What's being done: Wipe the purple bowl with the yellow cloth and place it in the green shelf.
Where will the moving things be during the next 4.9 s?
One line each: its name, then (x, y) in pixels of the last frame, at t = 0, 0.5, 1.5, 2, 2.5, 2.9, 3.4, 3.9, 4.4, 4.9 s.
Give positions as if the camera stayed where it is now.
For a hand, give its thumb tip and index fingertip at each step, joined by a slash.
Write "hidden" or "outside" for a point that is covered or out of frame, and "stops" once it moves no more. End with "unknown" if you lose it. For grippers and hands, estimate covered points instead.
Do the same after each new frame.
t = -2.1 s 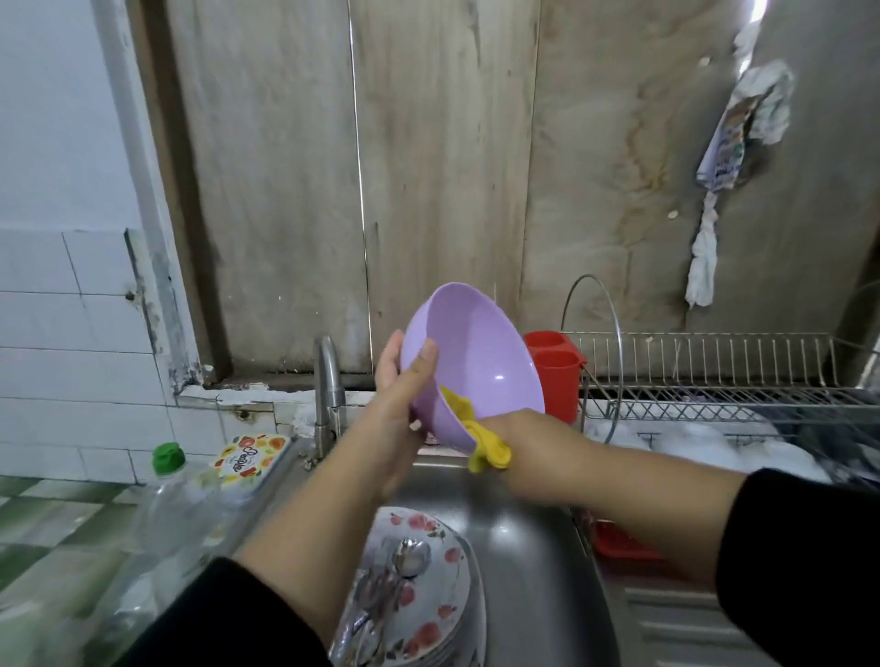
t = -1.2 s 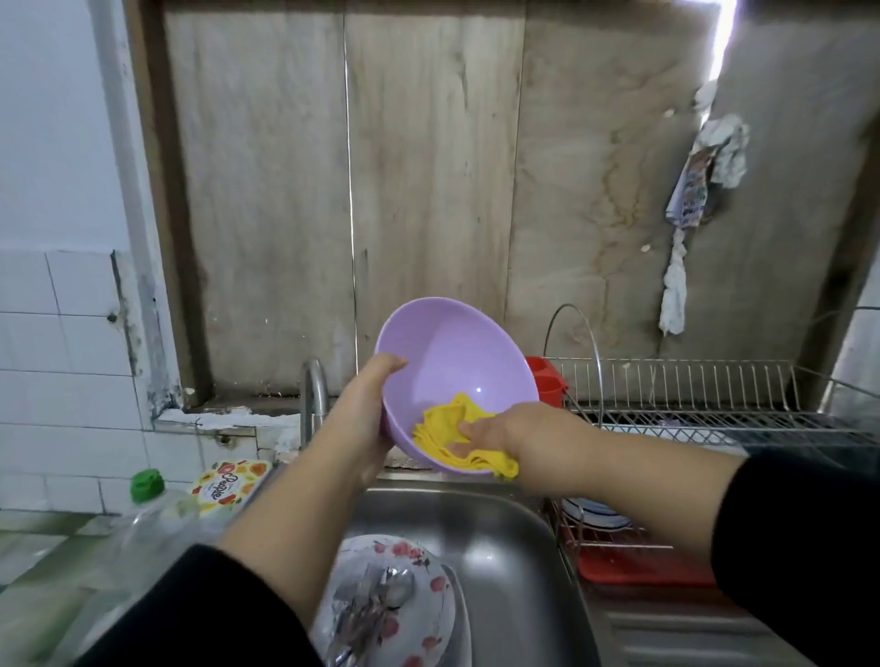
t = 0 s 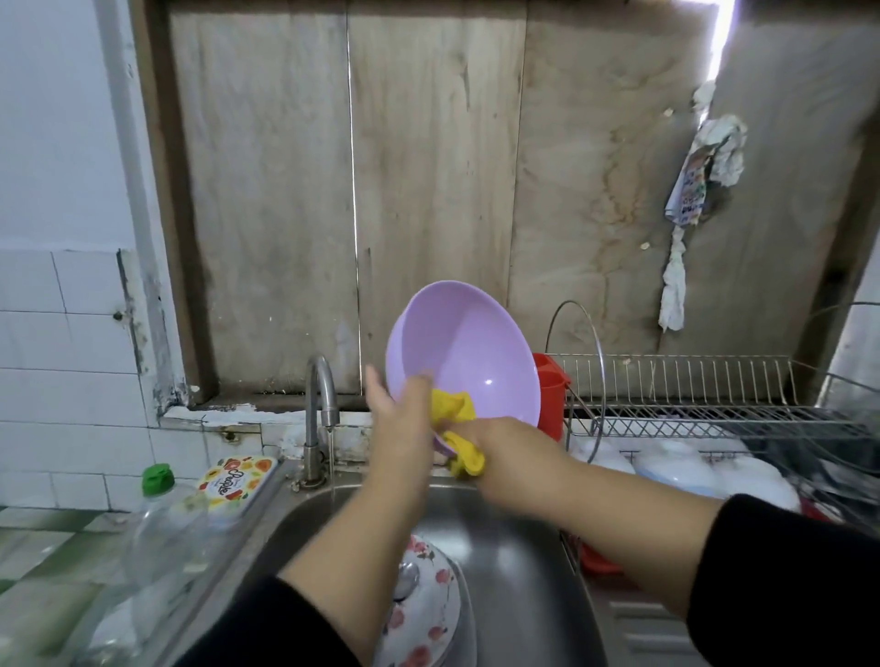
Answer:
purple plastic bowl: (463, 364) (463, 391) (386, 508) (399, 512) (422, 553) (419, 571) (418, 501) (439, 464) (447, 448) (438, 432)
yellow cloth: (455, 426) (465, 461) (501, 482) (469, 477) (427, 477) (420, 475) (507, 501) (523, 477) (524, 474) (501, 488)
left hand: (442, 376)/(405, 357) (443, 380)/(408, 381) (325, 458)/(344, 456) (343, 461)/(361, 457) (372, 454)/(395, 458) (383, 461)/(413, 479) (348, 437)/(381, 439) (368, 390)/(393, 406) (366, 375)/(397, 389) (360, 390)/(391, 402)
right hand: (466, 458)/(425, 435) (437, 474)/(430, 470) (488, 465)/(479, 454) (460, 473)/(449, 472) (402, 502)/(394, 439) (394, 499)/(374, 439) (490, 445)/(450, 452) (514, 419)/(469, 427) (523, 413)/(481, 416) (512, 422)/(460, 422)

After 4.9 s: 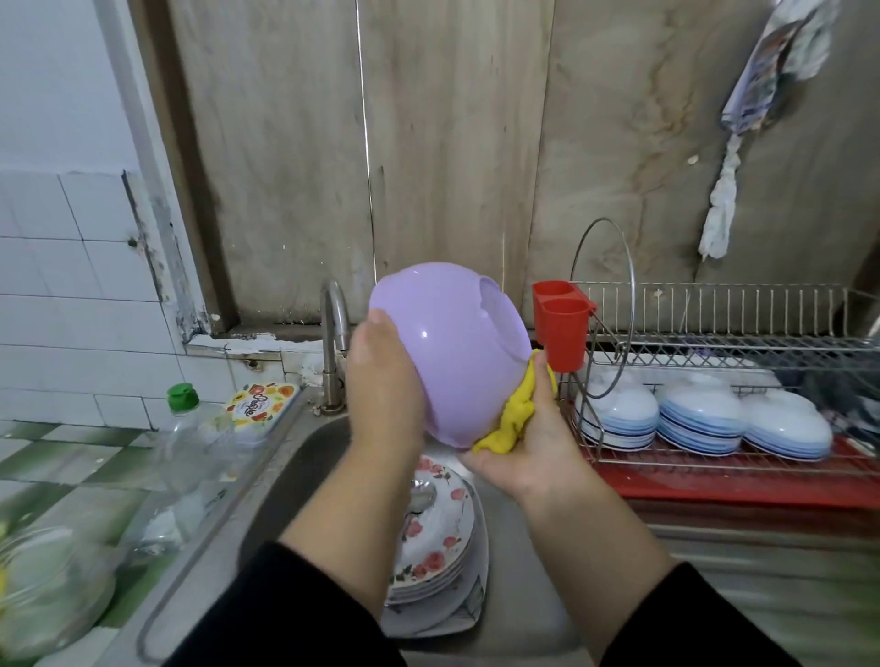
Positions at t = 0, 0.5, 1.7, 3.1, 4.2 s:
purple plastic bowl: (452, 352) (449, 360) (401, 433) outside outside
yellow cloth: (517, 410) (517, 422) (457, 447) (829, 318) outside
left hand: (369, 305)/(402, 319) (387, 326)/(407, 319) (370, 372)/(489, 397) (793, 261)/(812, 276) outside
right hand: (531, 343)/(476, 344) (533, 349)/(472, 353) (415, 477)/(432, 386) outside outside

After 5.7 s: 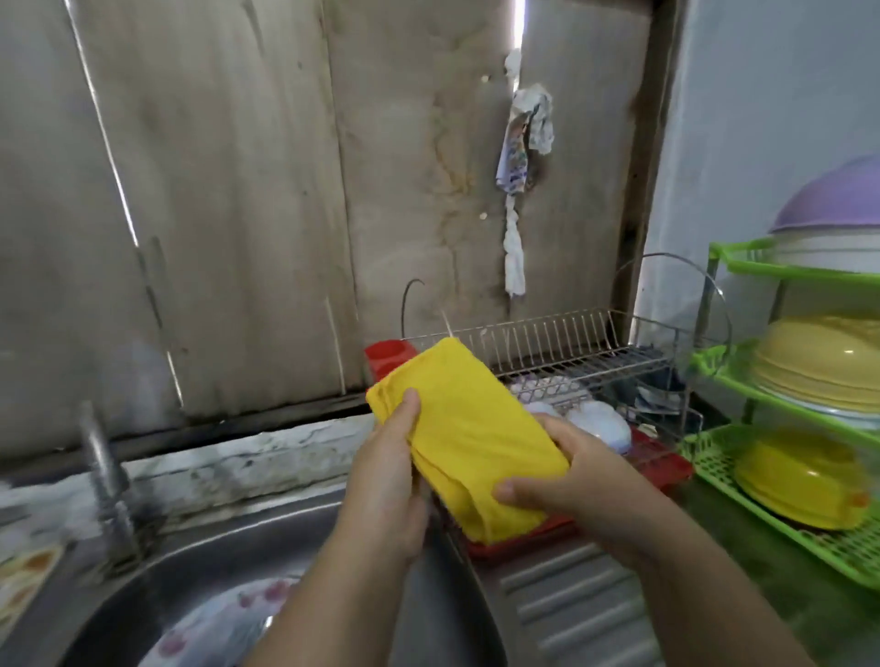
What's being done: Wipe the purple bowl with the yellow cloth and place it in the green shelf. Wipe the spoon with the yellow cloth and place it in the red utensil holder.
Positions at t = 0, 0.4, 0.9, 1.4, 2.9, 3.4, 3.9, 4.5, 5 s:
yellow cloth: (466, 437) (332, 560) (281, 605) (294, 612) (346, 607) (351, 603) (355, 599) (307, 606) (341, 595)
metal spoon: hidden hidden hidden hidden outside outside (238, 647) (296, 610) (286, 607)
left hand: (424, 386)/(443, 392) (271, 552)/(296, 538) (219, 623)/(229, 595) (238, 614)/(240, 601) outside outside (231, 652)/(240, 666) (292, 650)/(291, 665) (280, 610)/(269, 623)
right hand: (487, 503)/(494, 435) (372, 545)/(355, 521) (336, 545)/(283, 564) (325, 571)/(284, 579) (371, 565)/(336, 566) unknown

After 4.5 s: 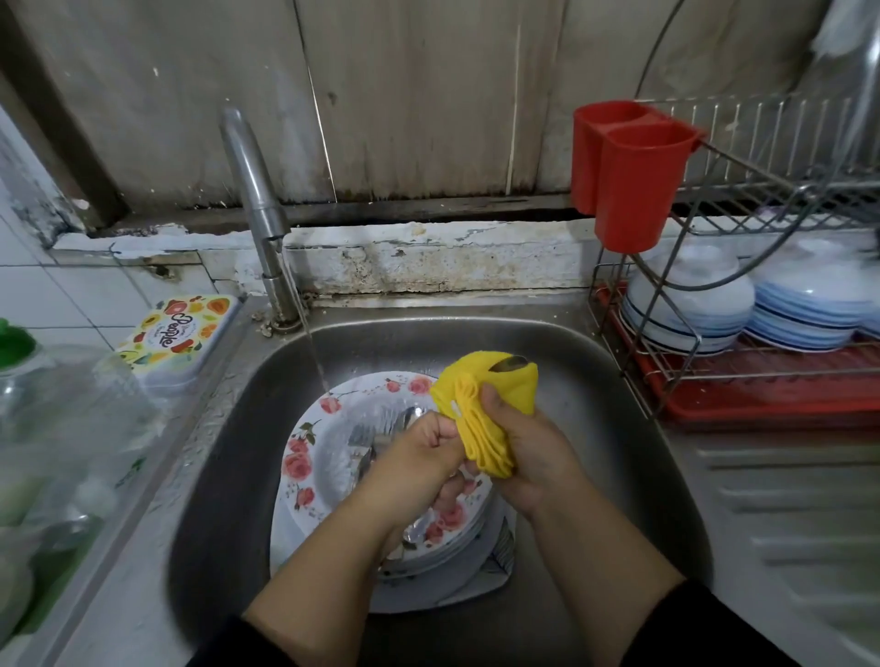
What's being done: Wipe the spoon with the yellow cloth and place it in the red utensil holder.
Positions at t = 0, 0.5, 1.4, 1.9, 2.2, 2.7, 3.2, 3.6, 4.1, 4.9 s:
yellow cloth: (481, 404) (527, 406) (503, 363) (469, 380) (442, 400) (361, 417) (382, 305) (484, 131) (487, 119) (500, 190)
metal spoon: (474, 406) (475, 401) (479, 402) (517, 332) (495, 345) (496, 353) (566, 242) outside (696, 45) (643, 121)
left hand: (466, 441)/(471, 457) (464, 402)/(457, 412) (453, 418)/(450, 441) (482, 363)/(473, 398) (450, 399)/(447, 390) (361, 414)/(367, 406) (381, 306)/(383, 317) (483, 125)/(470, 119) (490, 107)/(478, 108) (503, 158)/(498, 164)
right hand: (476, 383)/(460, 385) (519, 406)/(515, 403) (514, 334)/(481, 347) (461, 342)/(446, 358) (505, 332)/(473, 358) (533, 338)/(508, 358) (606, 260)/(614, 237) outside (747, 33)/outside (608, 142)/(629, 113)

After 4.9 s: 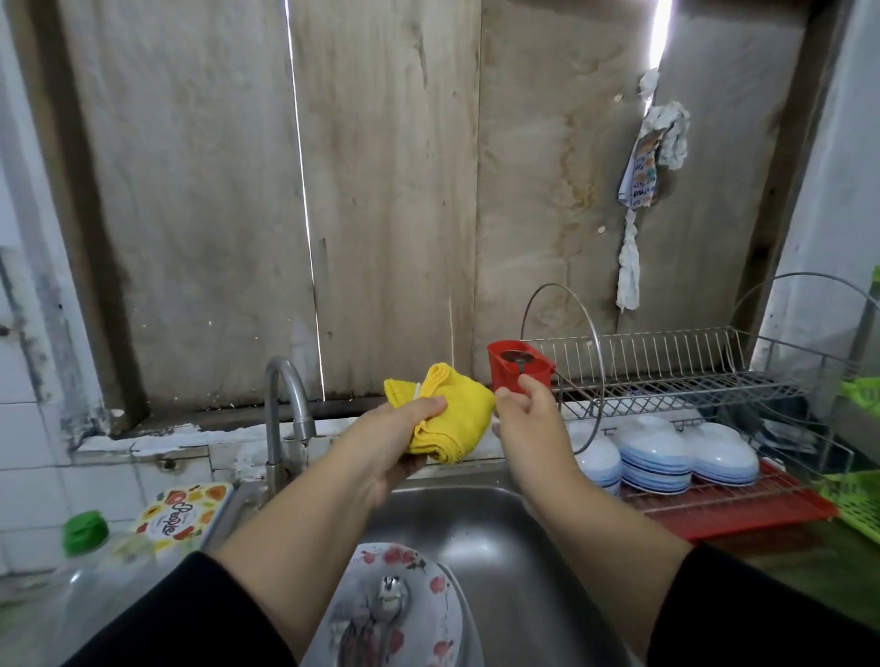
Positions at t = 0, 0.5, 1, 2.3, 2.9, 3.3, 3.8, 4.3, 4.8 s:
yellow cloth: (445, 413) (436, 530) (464, 560) (482, 538) (436, 568) (456, 580) (464, 542) (434, 545) (415, 551)
metal spoon: (388, 619) (388, 619) (383, 625) (390, 583) (428, 584) (407, 587) (423, 569) (418, 592) (451, 516)
left hand: (446, 399)/(443, 399) (388, 482)/(428, 525) (374, 630)/(370, 660) (369, 595)/(377, 605) (416, 608)/(420, 620) (388, 591)/(381, 606) (404, 567)/(398, 582) (414, 590)/(418, 598) (385, 541)/(410, 578)
right hand: (496, 388)/(506, 369) (471, 491)/(419, 507) (492, 535)/(450, 528) (515, 522)/(493, 505) (432, 539)/(412, 541) (434, 582)/(433, 565) (450, 544)/(452, 540) (440, 510)/(410, 528) (419, 519)/(393, 537)

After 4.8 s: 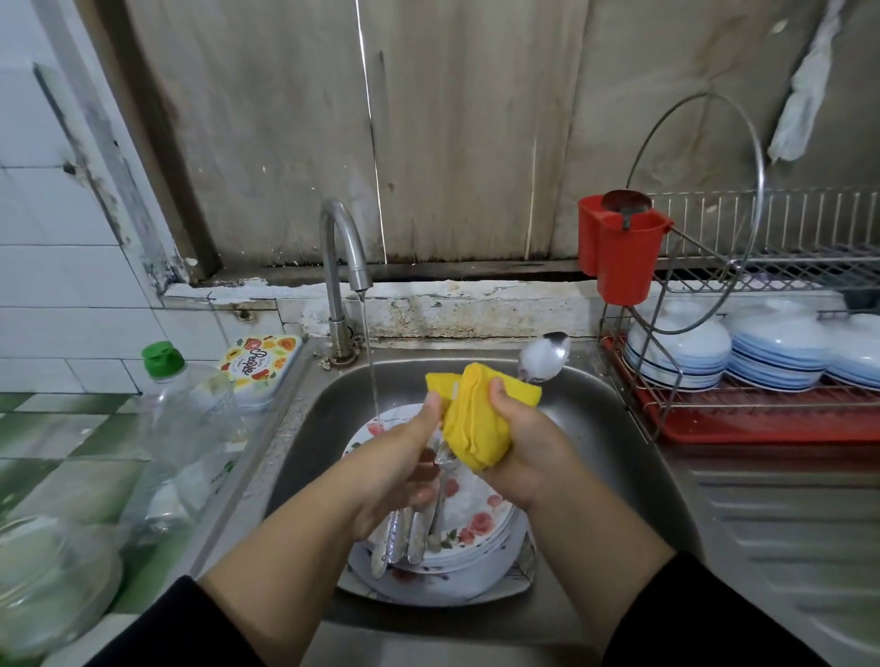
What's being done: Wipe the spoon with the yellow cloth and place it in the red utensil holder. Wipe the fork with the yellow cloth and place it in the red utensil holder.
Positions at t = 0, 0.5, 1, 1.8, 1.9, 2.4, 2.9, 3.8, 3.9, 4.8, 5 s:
yellow cloth: (477, 413) (442, 440) (413, 443) (545, 280) (559, 264) (545, 253) (549, 249) (530, 423) (529, 427) (534, 411) (539, 418)
metal spoon: (520, 382) (493, 402) (534, 395) (726, 230) (740, 212) (662, 200) (620, 212) stops
metal spoon: (440, 503) (440, 503) (440, 503) (440, 503) (440, 503) (440, 503) (440, 503) (440, 503) (440, 503) (453, 432) (461, 420)
left hand: (446, 399)/(471, 436) (440, 431)/(446, 445) (410, 437)/(410, 454) (539, 275)/(536, 286) (557, 258)/(553, 266) (544, 248)/(536, 256) (548, 243)/(542, 253) (450, 402)/(458, 425) (443, 448)/(449, 469) (439, 461)/(439, 474) (435, 444)/(441, 453)
right hand: (483, 382)/(454, 397) (499, 376)/(484, 390) (567, 380)/(542, 387) (819, 185)/(827, 147) (816, 157)/(838, 117) (660, 204)/(688, 127) (642, 230)/(706, 174) (566, 409)/(530, 384) (562, 414)/(530, 390) (568, 404)/(531, 375) (580, 408)/(537, 376)

